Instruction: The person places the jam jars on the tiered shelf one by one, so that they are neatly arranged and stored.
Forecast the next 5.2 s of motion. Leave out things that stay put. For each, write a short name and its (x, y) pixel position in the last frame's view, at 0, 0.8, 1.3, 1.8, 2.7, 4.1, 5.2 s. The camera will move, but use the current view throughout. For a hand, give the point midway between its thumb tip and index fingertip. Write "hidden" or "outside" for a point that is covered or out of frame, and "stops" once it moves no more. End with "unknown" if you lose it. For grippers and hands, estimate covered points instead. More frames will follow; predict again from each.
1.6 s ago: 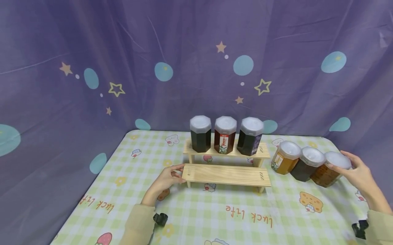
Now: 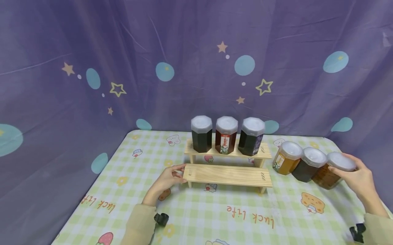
amber brown jam jar: (333, 170) (341, 169) (340, 168) (321, 167) (281, 161) (233, 159) (206, 163)
right hand: (333, 160) (341, 157) (340, 156) (321, 155) (278, 152) (227, 151) (199, 156)

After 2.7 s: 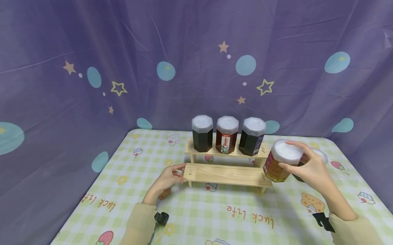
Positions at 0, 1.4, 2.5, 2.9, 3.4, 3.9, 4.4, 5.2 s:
amber brown jam jar: (282, 161) (233, 158) (206, 162) (204, 163) stops
right hand: (279, 153) (227, 151) (200, 156) (197, 156) (196, 157) (208, 156) (229, 156) (272, 152)

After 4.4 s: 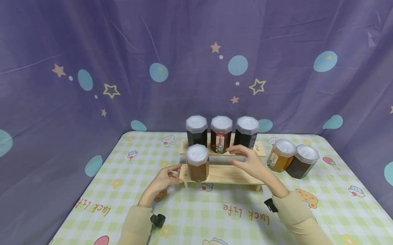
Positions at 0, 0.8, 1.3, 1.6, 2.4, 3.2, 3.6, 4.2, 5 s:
right hand: (223, 155) (266, 150) (289, 150) (300, 150) (301, 149) (299, 152) (299, 152) (306, 151) (305, 151)

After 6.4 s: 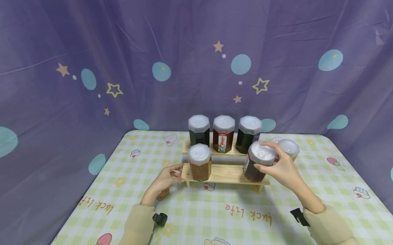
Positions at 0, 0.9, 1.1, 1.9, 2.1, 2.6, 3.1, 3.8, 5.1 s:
dark jam jar: (259, 162) (235, 163) (231, 164) (225, 164) stops
right hand: (254, 154) (229, 156) (225, 156) (218, 158) (217, 157) (231, 155) (255, 150) (275, 144) (280, 146)

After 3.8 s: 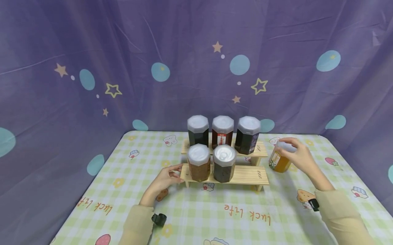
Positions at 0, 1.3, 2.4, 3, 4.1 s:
yellow jam jar: (282, 157) (283, 156) (287, 156) (290, 155) (266, 162)
right hand: (274, 144) (279, 146) (283, 146) (286, 146) (261, 154)

